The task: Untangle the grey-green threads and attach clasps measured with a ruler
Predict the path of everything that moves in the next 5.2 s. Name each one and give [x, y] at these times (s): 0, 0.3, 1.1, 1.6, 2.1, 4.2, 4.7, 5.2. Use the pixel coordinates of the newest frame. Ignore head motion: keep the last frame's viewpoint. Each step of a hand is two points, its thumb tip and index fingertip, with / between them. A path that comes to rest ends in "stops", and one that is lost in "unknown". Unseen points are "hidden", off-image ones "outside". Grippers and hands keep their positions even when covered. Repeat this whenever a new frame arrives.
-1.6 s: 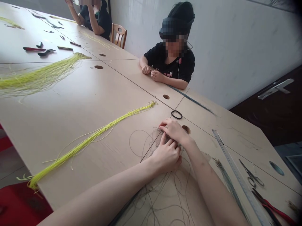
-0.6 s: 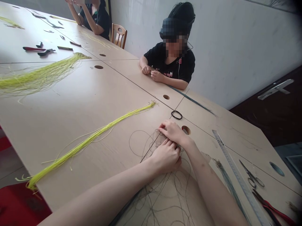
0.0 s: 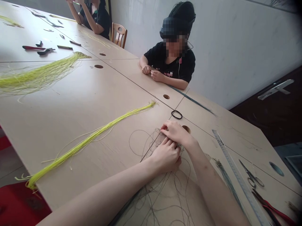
tangled grey-green thread bundle: [149, 181] [149, 181] [148, 181] [148, 181] [148, 181] [139, 182] [140, 175] [138, 176]
left hand: [180, 157]/[179, 150] [180, 157]/[180, 151] [181, 156]/[179, 151] [181, 156]/[180, 150] [180, 156]/[179, 148] [180, 156]/[181, 145] stops

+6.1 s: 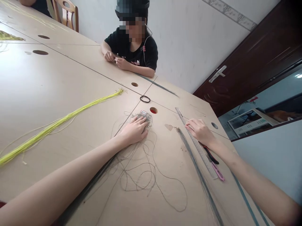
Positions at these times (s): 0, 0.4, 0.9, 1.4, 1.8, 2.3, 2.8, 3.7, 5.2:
tangled grey-green thread bundle: [112, 161] [111, 160] [121, 148] [119, 147] [126, 141] [128, 139] [130, 134] [127, 135] [124, 136]
left hand: [148, 130]/[148, 123] [149, 123]/[150, 123] [131, 105]/[144, 111] [142, 118]/[145, 115] [134, 109]/[135, 109] [129, 104]/[132, 106] [131, 107]/[134, 108] [140, 125]/[148, 120] [140, 125]/[147, 121]
right hand: [187, 127]/[185, 127] [189, 191]/[178, 184] [147, 186]/[141, 183] [163, 136]/[159, 138] [151, 115]/[152, 113] [148, 115]/[147, 116] [150, 114]/[149, 116] [150, 115]/[147, 114] [140, 110]/[139, 111]

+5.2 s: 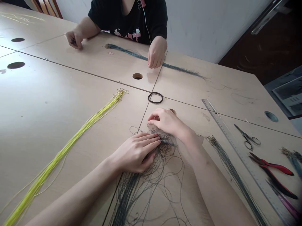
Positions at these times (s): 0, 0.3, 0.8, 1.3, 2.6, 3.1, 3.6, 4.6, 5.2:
tangled grey-green thread bundle: [133, 178] [132, 178] [132, 178] [131, 178] [127, 184] [123, 193] [123, 189] [137, 184] [130, 182]
left hand: [155, 153]/[163, 143] [154, 153]/[164, 144] [154, 153]/[163, 143] [154, 152]/[163, 144] [151, 147]/[161, 139] [151, 142]/[156, 132] [145, 139]/[148, 130] [192, 225]/[198, 192] outside/[110, 199]

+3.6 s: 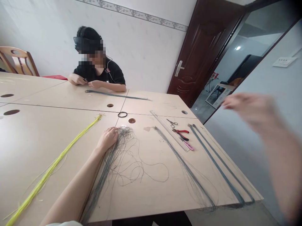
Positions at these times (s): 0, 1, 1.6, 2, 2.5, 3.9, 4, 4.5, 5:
tangled grey-green thread bundle: [107, 165] [114, 148] [111, 155] [109, 159] [110, 157] [96, 161] [97, 159] [95, 163] [93, 167]
left hand: [117, 132]/[119, 129] [141, 158]/[143, 145] [113, 172]/[100, 160] [117, 179]/[96, 169] [121, 173]/[122, 162] [113, 202]/[115, 190] [106, 208]/[109, 198] [86, 223]/[92, 211] outside/[70, 225]
right hand: [215, 101]/[211, 104] [154, 148]/[151, 140] [113, 141]/[122, 135] [136, 140]/[124, 127] [121, 139]/[109, 140] [111, 165]/[106, 164] [106, 164]/[103, 163] [101, 157]/[103, 158] [103, 152]/[104, 153]

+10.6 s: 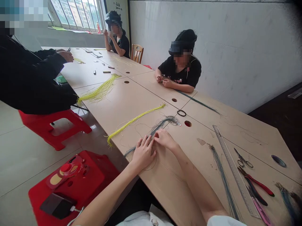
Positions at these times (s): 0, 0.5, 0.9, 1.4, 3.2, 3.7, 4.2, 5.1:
tangled grey-green thread bundle: [153, 131] [153, 130] [153, 130] [153, 131] [157, 134] [160, 145] stops

